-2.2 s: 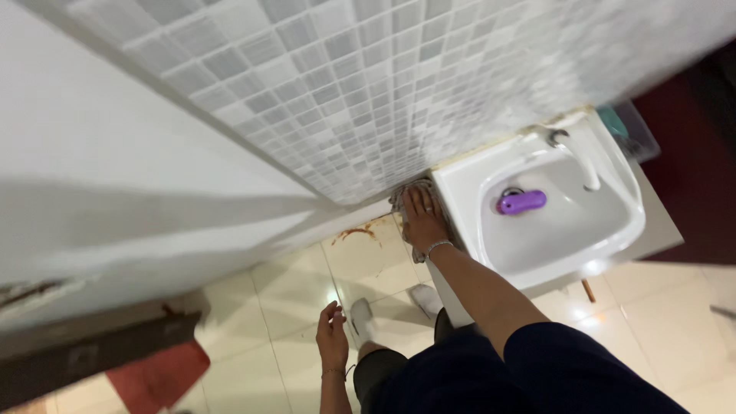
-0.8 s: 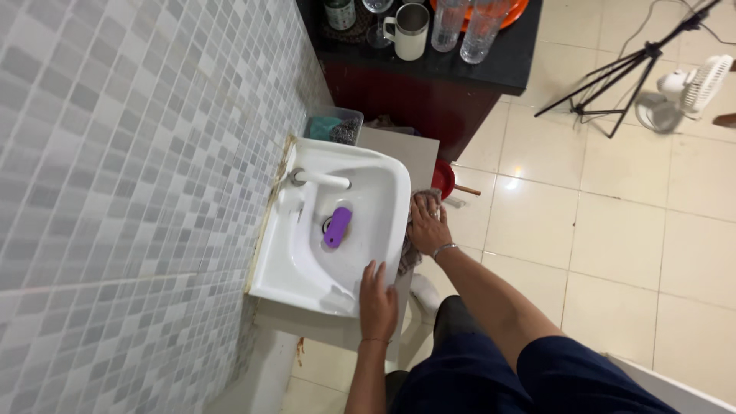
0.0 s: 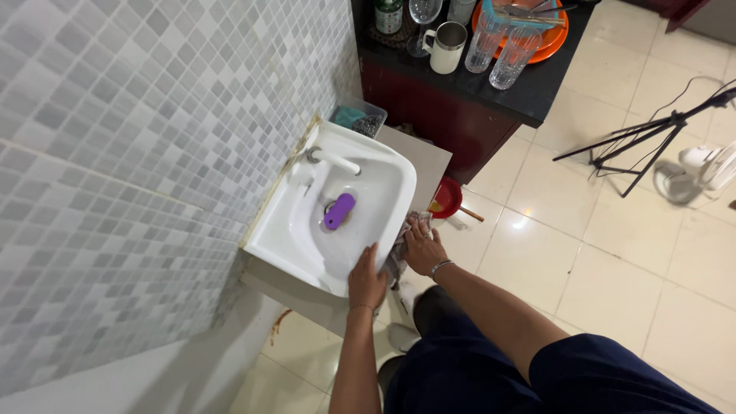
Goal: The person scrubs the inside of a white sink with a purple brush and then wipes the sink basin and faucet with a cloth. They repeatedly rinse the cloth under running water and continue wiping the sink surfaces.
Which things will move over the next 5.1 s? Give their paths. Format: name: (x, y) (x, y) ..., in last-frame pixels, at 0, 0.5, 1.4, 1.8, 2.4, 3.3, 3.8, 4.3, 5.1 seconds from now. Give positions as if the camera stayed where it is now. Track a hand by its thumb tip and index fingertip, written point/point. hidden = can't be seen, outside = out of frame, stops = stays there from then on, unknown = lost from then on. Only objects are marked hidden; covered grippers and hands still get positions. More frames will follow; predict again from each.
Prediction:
checkered cloth: (412, 233) (442, 164) (438, 113) (448, 157) (395, 262) (276, 274) (310, 290) (303, 252) (291, 185)
left hand: (381, 272)/(374, 244) (380, 245)/(371, 238) (424, 177)/(408, 173) (425, 193)/(413, 186) (399, 350)/(391, 343) (334, 376)/(330, 369) (285, 385)/(285, 373) (275, 361)/(278, 349) (277, 306)/(281, 297)
right hand: (404, 251)/(408, 233) (432, 184)/(433, 163) (446, 140)/(435, 125) (463, 188)/(447, 172) (416, 286)/(390, 273) (280, 287)/(258, 268) (314, 297)/(304, 289) (310, 262)/(310, 255) (290, 208)/(299, 182)

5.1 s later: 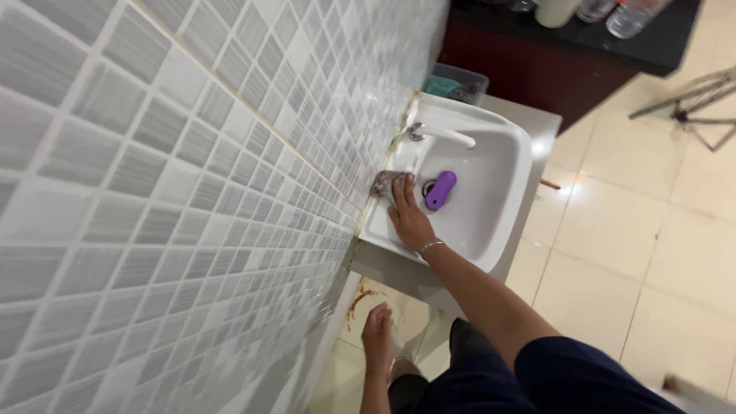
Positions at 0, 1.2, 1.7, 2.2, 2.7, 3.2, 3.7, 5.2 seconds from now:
checkered cloth: (390, 186) (500, 277) (514, 192) (510, 221) (496, 231) (506, 156) (496, 208) (477, 176)
left hand: (388, 315)/(388, 304) (470, 253)/(465, 242) (522, 203)/(508, 176) (499, 240)/(494, 222) (505, 245)/(487, 231) (521, 173)/(502, 149) (500, 226)/(486, 201) (496, 218)/(479, 220)
right hand: (392, 211)/(398, 183) (532, 271)/(534, 256) (527, 227)/(535, 207) (558, 217)/(553, 218) (570, 254)/(562, 249) (590, 214)/(581, 212) (536, 197)/(529, 186) (485, 193)/(466, 191)

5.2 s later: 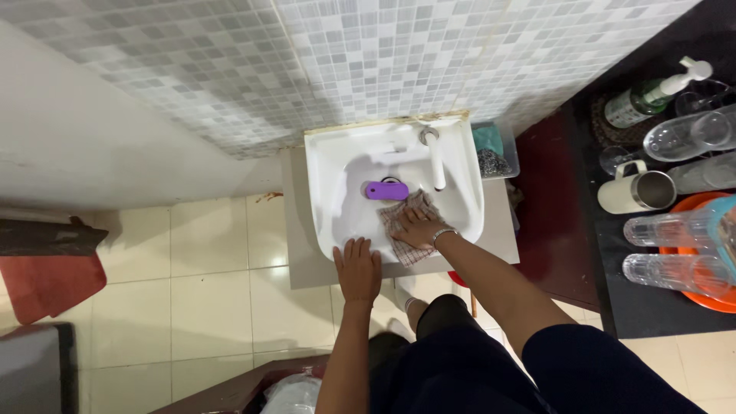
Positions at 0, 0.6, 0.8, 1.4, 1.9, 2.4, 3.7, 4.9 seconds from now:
checkered cloth: (412, 225) (463, 240) (463, 219) (461, 154) (435, 234) (435, 241) (455, 216) (469, 174)
left hand: (375, 253)/(366, 241) (370, 256)/(363, 251) (370, 245)/(366, 250) (373, 242)/(369, 244) (356, 261)/(358, 244) (361, 251)/(362, 249) (363, 256)/(360, 240) (369, 228)/(365, 234)
right hand: (398, 239)/(395, 225) (445, 260)/(453, 231) (451, 229)/(462, 198) (449, 183)/(454, 150) (407, 253)/(422, 233) (418, 252)/(433, 227) (437, 235)/(446, 214) (465, 194)/(467, 161)

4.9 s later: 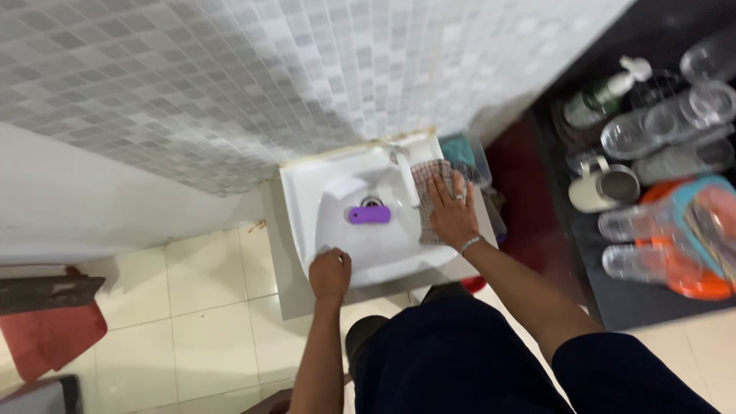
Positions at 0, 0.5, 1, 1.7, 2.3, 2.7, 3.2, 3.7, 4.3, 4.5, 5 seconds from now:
checkered cloth: (436, 193) (436, 167) (424, 233) (300, 269) (306, 174) (343, 168) (301, 249) (387, 257) (438, 233) (428, 246) (365, 262)
purple scrub brush: (369, 215) (369, 215) (369, 215) (369, 215) (369, 215) (369, 215) (369, 215) (369, 215) (389, 226) (383, 219) (366, 197)
left hand: (344, 254)/(342, 260) (352, 252)/(349, 256) (341, 290)/(340, 272) (260, 331)/(262, 317) (240, 291)/(242, 280) (233, 278)/(237, 268) (217, 257)/(228, 251) (319, 242)/(335, 230) (375, 229)/(397, 221) (344, 239)/(366, 231) (340, 204)/(357, 197)
right hand: (434, 213)/(432, 181) (426, 193)/(425, 160) (407, 255)/(417, 232) (301, 302)/(295, 276) (293, 177)/(320, 161) (326, 166)/(353, 159) (288, 252)/(300, 242) (367, 257)/(400, 260) (426, 238)/(458, 243) (411, 248)/(442, 259) (354, 261)/(384, 280)

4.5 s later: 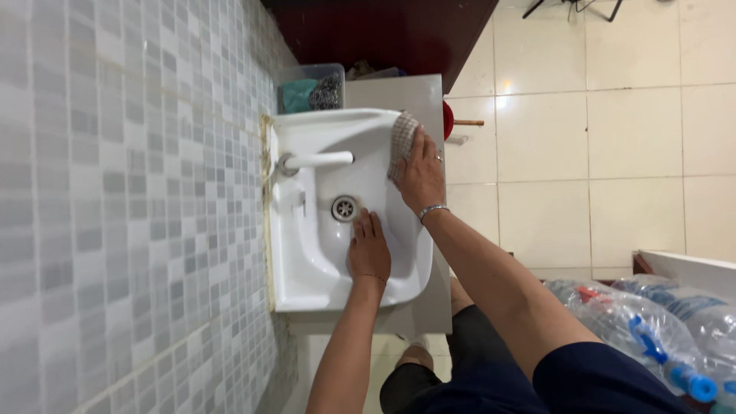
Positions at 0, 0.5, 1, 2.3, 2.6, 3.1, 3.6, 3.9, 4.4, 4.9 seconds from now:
checkered cloth: (404, 140) (411, 218) (395, 139) (388, 131) (400, 139) (410, 232) (403, 168) (395, 136) (408, 179) (407, 181)
purple scrub brush: (359, 192) (333, 204) (354, 208) stops
left hand: (377, 240)/(371, 213) (336, 238)/(331, 217) (323, 226)/(321, 210) (318, 220)/(317, 229) (317, 222)/(316, 231) (310, 222)/(310, 231) (316, 220)/(318, 224) stops
right hand: (403, 162)/(423, 127) (407, 232)/(436, 199) (391, 151)/(404, 112) (383, 143)/(393, 101) (397, 143)/(411, 116) (396, 240)/(428, 225) (393, 169)/(426, 157) (390, 140)/(406, 113) (403, 202)/(400, 172) (399, 197)/(395, 182)

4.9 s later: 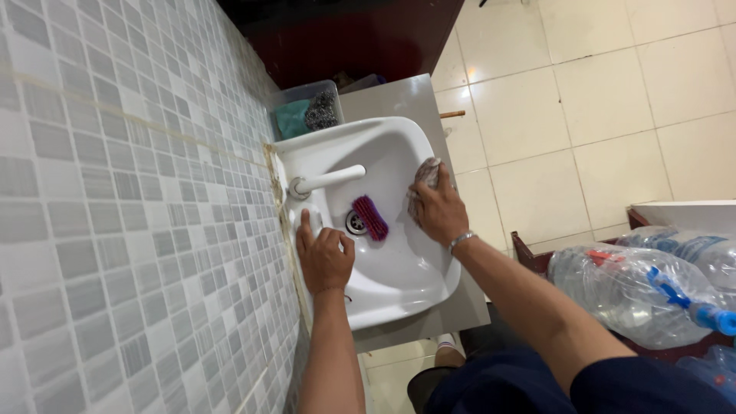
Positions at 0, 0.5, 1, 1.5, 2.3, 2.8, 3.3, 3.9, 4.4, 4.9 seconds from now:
checkered cloth: (424, 184) (402, 125) (415, 166) (405, 310) (415, 306) (330, 278) (313, 233) (440, 283) (418, 152) (321, 134)
left hand: (341, 234)/(341, 240) (347, 229)/(346, 234) (408, 253)/(390, 247) (417, 390)/(409, 377) outside/(368, 401) (369, 364)/(364, 353) (396, 350)/(388, 341) (490, 340)/(475, 333) (484, 288)/(472, 281) (409, 199)/(397, 200)
right hand: (419, 200)/(413, 186) (401, 146)/(398, 138) (416, 183)/(399, 158) (422, 328)/(393, 304) (430, 324)/(415, 298) (321, 286)/(332, 248) (305, 244)/(319, 209) (457, 278)/(429, 285) (427, 159)/(399, 144) (345, 145)/(304, 140)

